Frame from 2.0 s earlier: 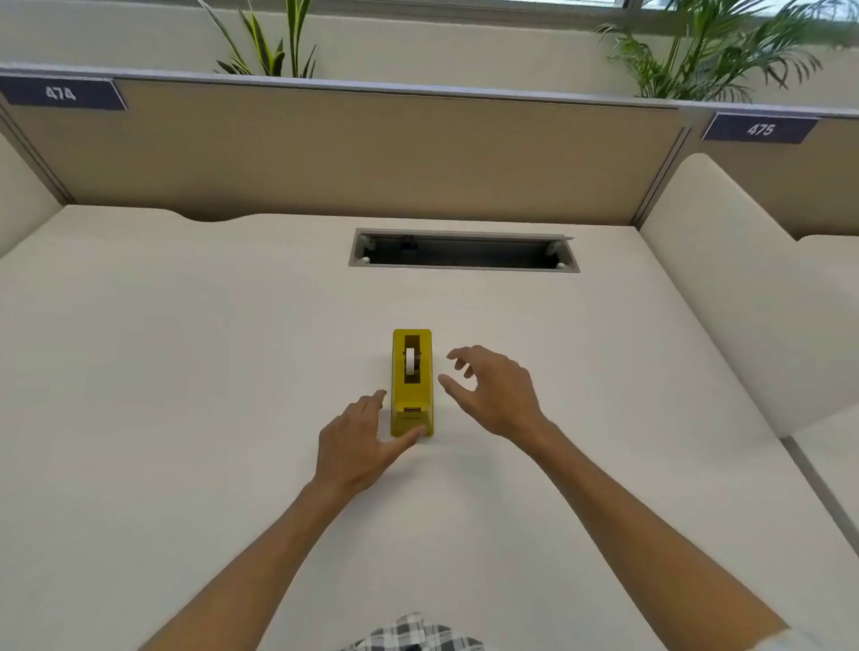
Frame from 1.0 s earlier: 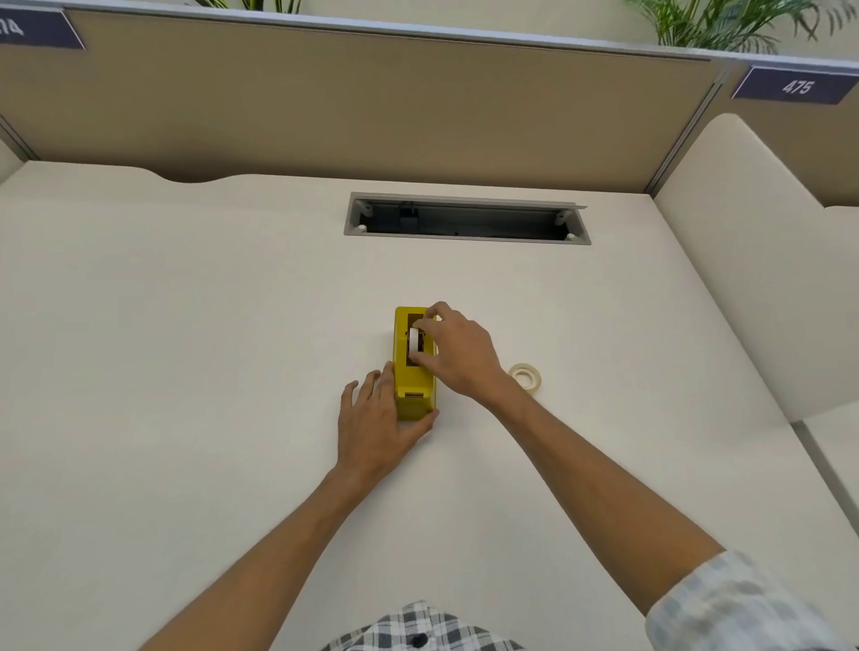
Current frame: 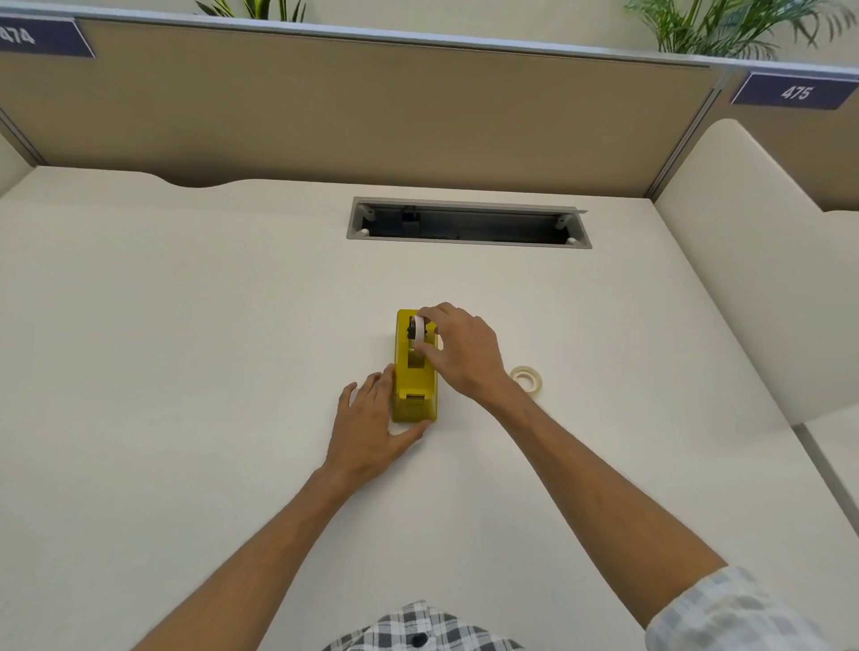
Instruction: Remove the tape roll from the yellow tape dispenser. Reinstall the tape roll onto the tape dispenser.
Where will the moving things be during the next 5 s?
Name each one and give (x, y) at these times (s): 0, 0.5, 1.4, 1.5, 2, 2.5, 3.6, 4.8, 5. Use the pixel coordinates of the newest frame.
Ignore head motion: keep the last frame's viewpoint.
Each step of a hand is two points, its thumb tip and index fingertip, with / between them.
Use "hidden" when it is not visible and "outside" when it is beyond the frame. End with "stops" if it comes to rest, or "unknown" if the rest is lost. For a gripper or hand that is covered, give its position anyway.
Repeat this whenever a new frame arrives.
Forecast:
white tape roll: (420, 329) (425, 336) (442, 346) (447, 349) (472, 368) (477, 377) hidden (482, 384) (482, 384)
black dispenser spindle: (413, 330) (417, 336) (429, 347) (429, 348) (423, 346) (427, 354) (439, 367) (428, 364) (430, 361)
clear yellowish tape roll: (526, 381) (526, 381) hidden hidden hidden hidden hidden (512, 363) (496, 352)
left hand: (429, 416)/(395, 364) (400, 369)/(393, 332) (412, 356)/(421, 325) (411, 357)/(418, 326) (407, 356)/(415, 325) (411, 364)/(421, 334) (424, 363)/(433, 349) (422, 374)/(422, 348) (424, 374)/(424, 344)
right hand: (417, 341)/(420, 313) (422, 352)/(425, 319) (432, 366)/(444, 324) (438, 370)/(451, 327) (461, 381)/(469, 347) (465, 385)/(478, 348) (438, 380)/(447, 341) (500, 366)/(516, 348) (490, 359)/(499, 337)

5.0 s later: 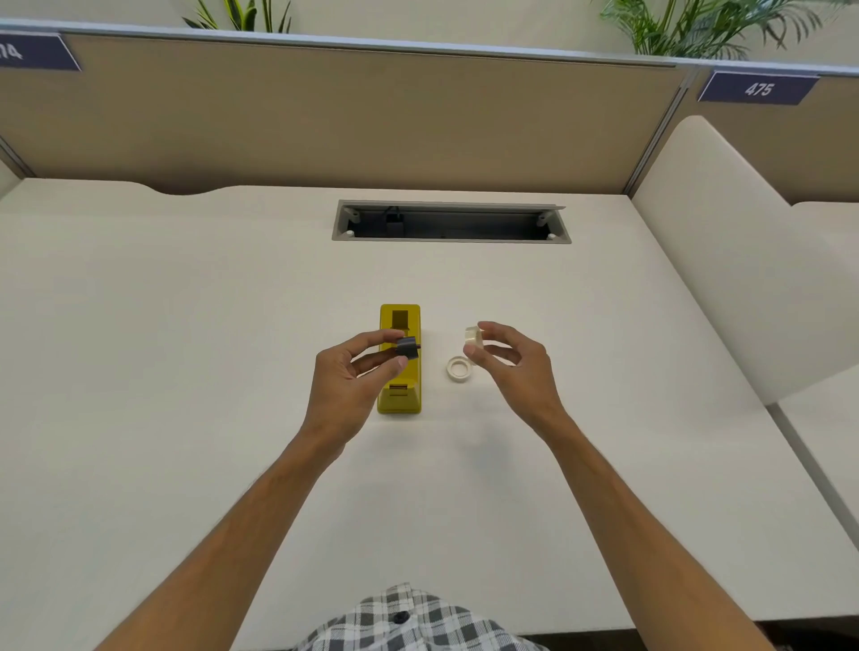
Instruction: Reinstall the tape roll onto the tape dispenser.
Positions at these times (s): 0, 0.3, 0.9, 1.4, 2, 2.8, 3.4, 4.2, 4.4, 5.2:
black dispenser spindle: (407, 346) (413, 349) (416, 350) (417, 343) (418, 341) (411, 340) (400, 324) (395, 326) (394, 324) (394, 330)
clear yellowish tape roll: (474, 340) (451, 338) (425, 344) (417, 338) (426, 342) (419, 341) (406, 326) (401, 326) (400, 323) (401, 330)
left hand: (403, 360)/(402, 332) (410, 362)/(409, 335) (414, 366)/(415, 336) (413, 362)/(410, 332) (432, 371)/(415, 312) (420, 363)/(414, 319) (387, 375)/(369, 334) (343, 385)/(321, 351) stops
right hand: (467, 346)/(477, 326) (446, 350)/(452, 326) (425, 359)/(428, 328) (413, 345)/(438, 321) (411, 339)/(429, 346) (409, 339)/(424, 346) (400, 325)/(412, 337) (391, 328)/(407, 341) (392, 324)/(408, 336) (387, 328)/(404, 307)

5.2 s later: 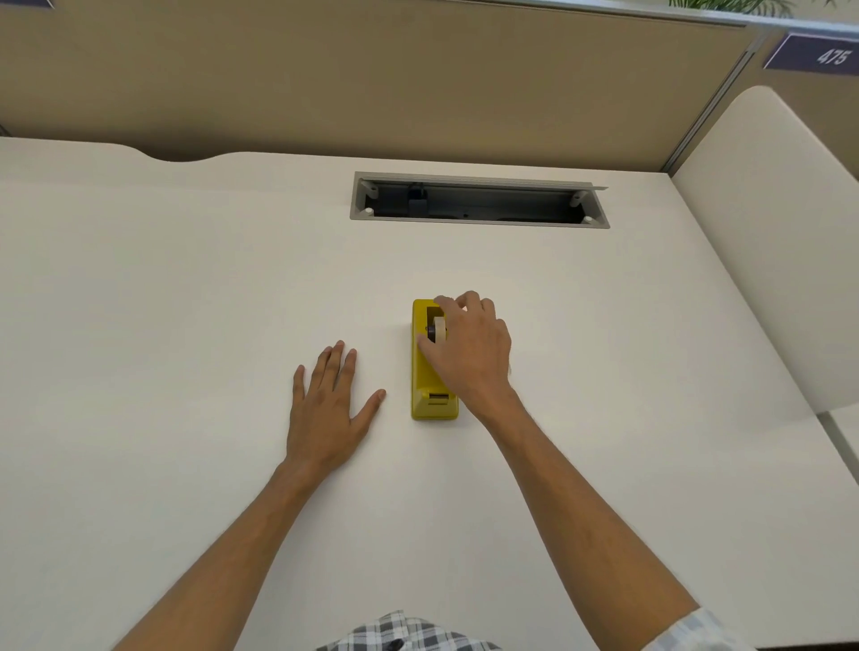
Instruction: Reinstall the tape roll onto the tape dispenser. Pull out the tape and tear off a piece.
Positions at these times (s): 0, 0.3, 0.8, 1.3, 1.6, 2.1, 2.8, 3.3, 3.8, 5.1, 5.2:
left hand: (375, 391)/(348, 350) (376, 391)/(348, 350) (375, 390)/(351, 351) (423, 359)/(407, 316) (434, 342)/(430, 312) (444, 336)/(436, 309) (447, 341)/(438, 313) stops
right hand: (425, 328)/(442, 304) (427, 339)/(439, 320) (444, 361)/(448, 347) (449, 364)/(448, 340) (455, 364)/(449, 340) (454, 361)/(448, 336) stops

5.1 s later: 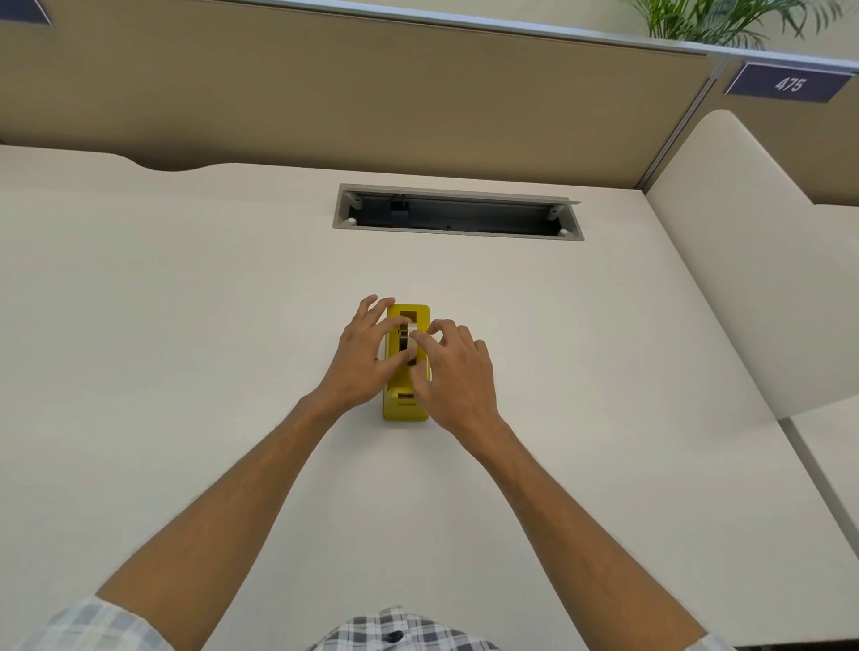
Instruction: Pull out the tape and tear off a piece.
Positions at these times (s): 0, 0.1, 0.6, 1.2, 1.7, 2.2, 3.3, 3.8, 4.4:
right hand: (423, 359)/(418, 336) (423, 358)/(418, 335) (420, 355)/(417, 327) (420, 333)/(414, 321) (416, 326)/(413, 328) (416, 321)/(416, 326) (419, 326)/(419, 327) (419, 337)/(416, 339) (418, 335)/(413, 332)

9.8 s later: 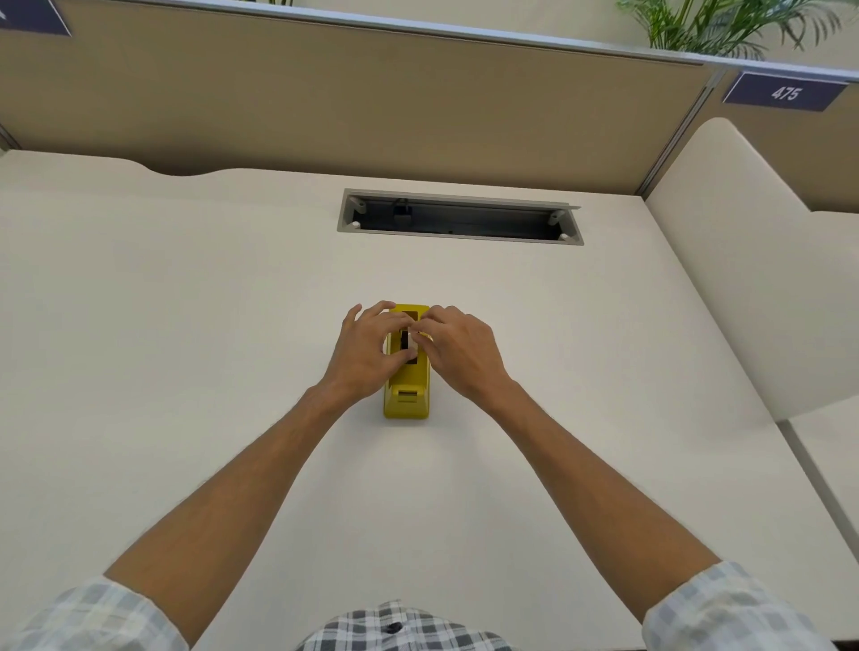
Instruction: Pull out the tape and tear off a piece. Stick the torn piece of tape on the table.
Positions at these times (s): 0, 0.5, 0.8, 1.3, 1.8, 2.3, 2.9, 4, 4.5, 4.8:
left hand: (415, 345)/(414, 320) (415, 345)/(413, 321) (416, 344)/(415, 320) (416, 343)/(414, 319) (416, 343)/(415, 321) (415, 343)/(415, 323) (415, 344)/(418, 324) (395, 350)/(407, 313) stops
right hand: (420, 329)/(417, 329) (425, 337)/(423, 340) (421, 338)/(420, 339) (419, 339)/(417, 343) (419, 342)/(419, 342) (416, 339)/(416, 339) (418, 330)/(418, 335) (420, 355)/(422, 361) (420, 370)/(424, 376) (421, 373)/(423, 378)

